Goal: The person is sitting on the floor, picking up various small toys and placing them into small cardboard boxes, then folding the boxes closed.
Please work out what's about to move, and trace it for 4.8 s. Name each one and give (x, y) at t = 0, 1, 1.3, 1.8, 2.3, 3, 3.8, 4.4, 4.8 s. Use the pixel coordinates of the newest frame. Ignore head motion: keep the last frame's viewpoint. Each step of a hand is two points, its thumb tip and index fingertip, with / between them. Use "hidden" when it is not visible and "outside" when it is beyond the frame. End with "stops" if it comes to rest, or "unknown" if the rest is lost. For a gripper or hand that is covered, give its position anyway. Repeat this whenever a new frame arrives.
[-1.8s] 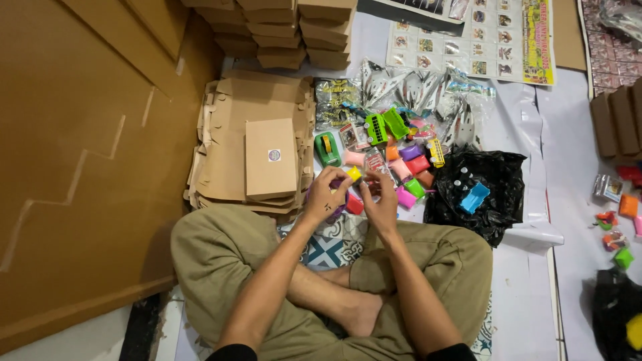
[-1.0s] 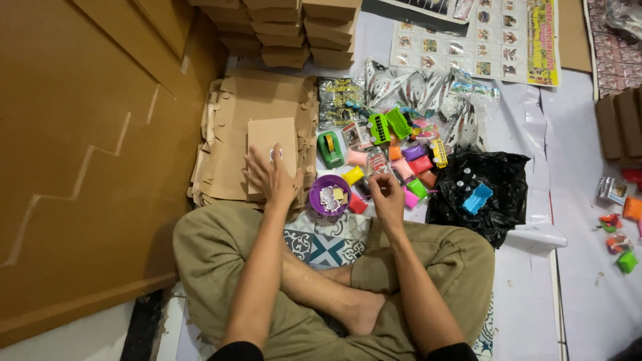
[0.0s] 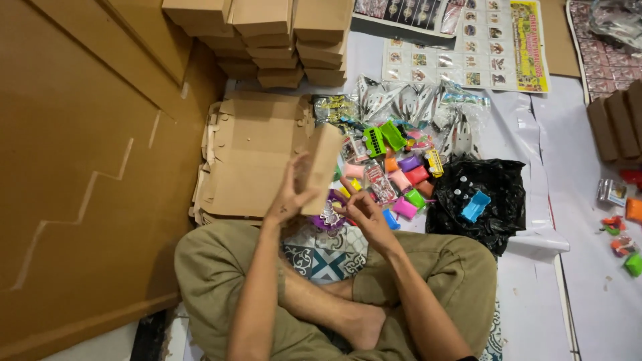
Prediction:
closed cardboard box with round sticker: (321, 168) (353, 171) (359, 176) (361, 174) (362, 172) (363, 175) (381, 170) (358, 125) (347, 36)
left hand: (323, 191)/(309, 152) (341, 197)/(345, 178) (349, 203)/(360, 187) (355, 199)/(364, 190) (355, 198)/(367, 192) (355, 202)/(364, 191) (362, 206)/(347, 172) (344, 167)/(322, 138) (338, 81)/(307, 61)
right hand: (349, 206)/(350, 207) (361, 195)/(361, 194) (368, 192)/(368, 190) (368, 191)/(370, 190) (369, 192)/(374, 193) (373, 188)/(378, 185) (400, 179)/(411, 178) (361, 163)/(381, 142) (356, 78)/(377, 60)

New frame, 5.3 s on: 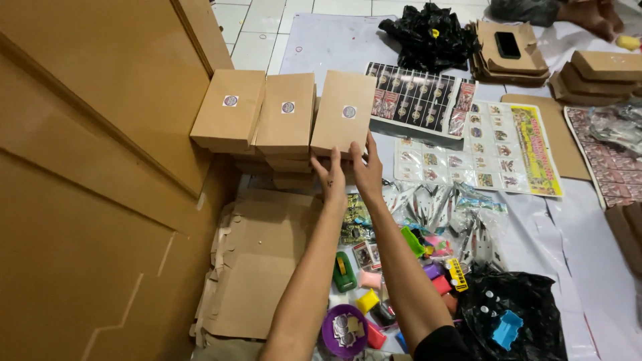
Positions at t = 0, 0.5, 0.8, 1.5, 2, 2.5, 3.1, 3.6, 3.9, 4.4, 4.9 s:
closed cardboard box with round sticker: (344, 114) (345, 113) (345, 112) (333, 124) stops
foldable cardboard box blank: (263, 263) (263, 263) (263, 263) (263, 263) (263, 263) (263, 263) (262, 274) (403, 283) (422, 267) (389, 292) (388, 298)
left hand: (335, 144)/(311, 152) (339, 144)/(315, 151) (343, 143)/(316, 149) (333, 182)/(321, 177) (332, 313)/(333, 303) (312, 321)/(298, 309) (284, 313)/(287, 306) outside (350, 322)/(341, 303) (337, 296)/(329, 271) (344, 293)/(341, 291)
right hand: (353, 142)/(367, 128) (357, 136)/(369, 127) (352, 134)/(368, 121) (383, 203)/(386, 187) (397, 329)/(397, 318) (406, 327)/(407, 318) (408, 323)/(406, 316) (405, 308)/(415, 301) (426, 300)/(421, 292) (416, 321)/(415, 309) (413, 323)/(414, 308)

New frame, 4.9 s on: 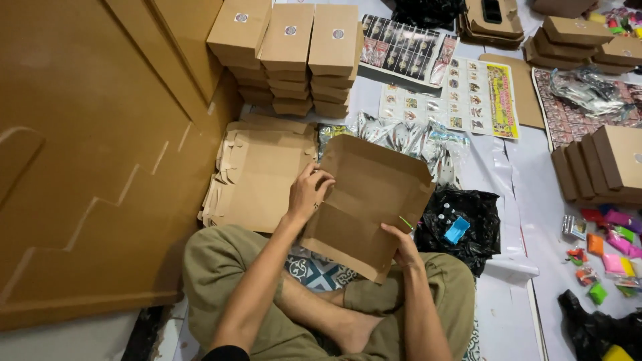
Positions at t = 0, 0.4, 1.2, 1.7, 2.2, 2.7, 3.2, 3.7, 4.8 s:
foldable cardboard box blank: (367, 206) (385, 199) (350, 199) (348, 188) (348, 211) (369, 177) (375, 182) (356, 175) (348, 178)
left hand: (334, 180)/(331, 180) (336, 190)/(331, 177) (318, 188)/(314, 189) (318, 200)/(311, 190) (290, 183)/(285, 176) (320, 206)/(321, 194) (329, 203)/(330, 185) (338, 211)/(334, 198) (342, 215)/(336, 207)
right hand: (385, 225)/(388, 219) (396, 221)/(394, 215) (389, 212)/(392, 206) (401, 212)/(407, 206) (403, 209)/(414, 202) (388, 213)/(380, 205) (397, 204)/(399, 200) (369, 213)/(397, 189) (362, 219)/(366, 215)

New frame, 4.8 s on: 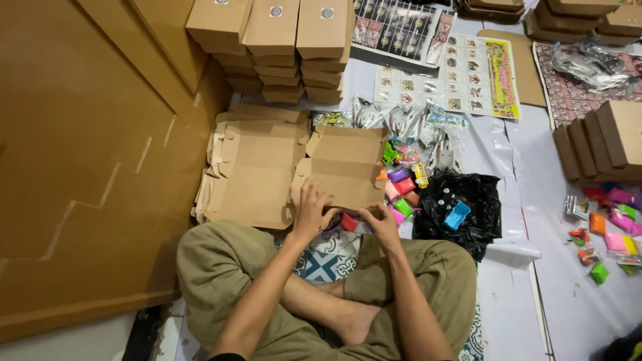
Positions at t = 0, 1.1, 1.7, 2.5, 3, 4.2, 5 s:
foldable cardboard box blank: (343, 168) (350, 173) (348, 171) (331, 167) (324, 166) (329, 177) (356, 177)
left hand: (337, 210)/(330, 202) (317, 189)/(292, 173) (326, 192)/(317, 183) (329, 194)/(315, 186) (322, 195)/(305, 188) (316, 195)/(311, 191) (320, 197)/(320, 197)
right hand: (359, 212)/(363, 208) (381, 201)/(390, 191) (371, 205)/(379, 194) (354, 208)/(363, 211) (349, 209)/(361, 214) (341, 216)/(350, 203) (381, 200)/(391, 189)

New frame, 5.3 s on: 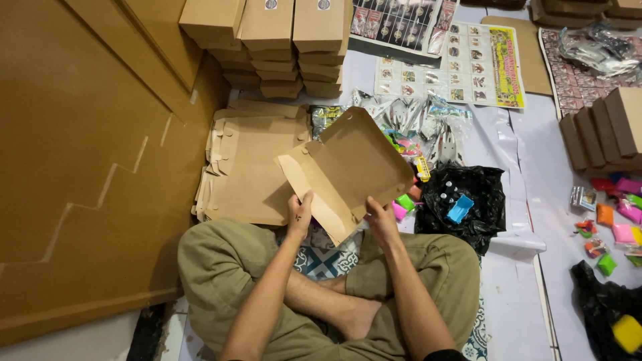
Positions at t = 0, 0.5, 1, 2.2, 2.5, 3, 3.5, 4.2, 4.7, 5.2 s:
foldable cardboard box blank: (346, 172) (331, 182) (347, 175) (340, 187) (350, 189) (343, 171) (358, 195) (339, 198) (343, 188) (347, 186)
left hand: (311, 193)/(310, 196) (314, 194)/(274, 176) (330, 200)/(334, 193) (301, 184)/(283, 178) (317, 200)/(313, 196) (321, 195)/(316, 190) (292, 174)/(307, 171) (305, 185)/(305, 184) (314, 190)/(311, 181) (318, 191)/(319, 191)
right hand: (369, 198)/(375, 190) (357, 207)/(360, 194) (375, 185)/(370, 192) (367, 202)/(369, 199) (377, 200)/(377, 199) (355, 202)/(360, 191) (379, 195)/(385, 188) (365, 201)/(366, 191) (365, 199)/(375, 181) (367, 198)/(373, 187)

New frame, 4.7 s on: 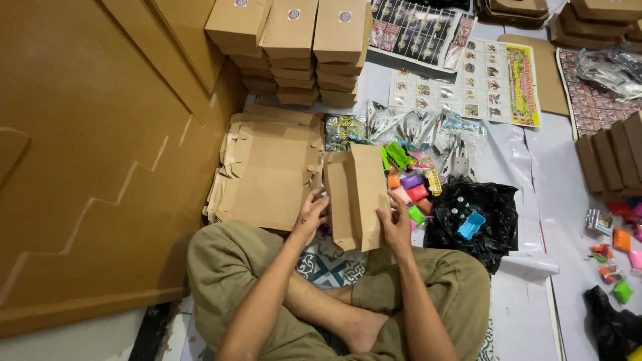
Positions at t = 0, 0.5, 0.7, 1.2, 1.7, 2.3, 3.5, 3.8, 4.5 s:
foldable cardboard box blank: (356, 197) (360, 195) (357, 194) (354, 192) (358, 188) (367, 192) (376, 198) stops
left hand: (328, 197)/(324, 188) (331, 198)/(332, 198) (331, 196)/(328, 197) (330, 196)/(329, 200) (339, 201)/(337, 205) (340, 207)/(339, 208) (344, 208)/(341, 211) (339, 201)/(336, 201) (331, 191)/(327, 191)
right hand: (377, 209)/(388, 191) (379, 208)/(386, 197) (377, 208)/(382, 196) (353, 226)/(365, 199) (348, 227)/(369, 191) (337, 230)/(349, 207) (358, 214)/(357, 213) stops

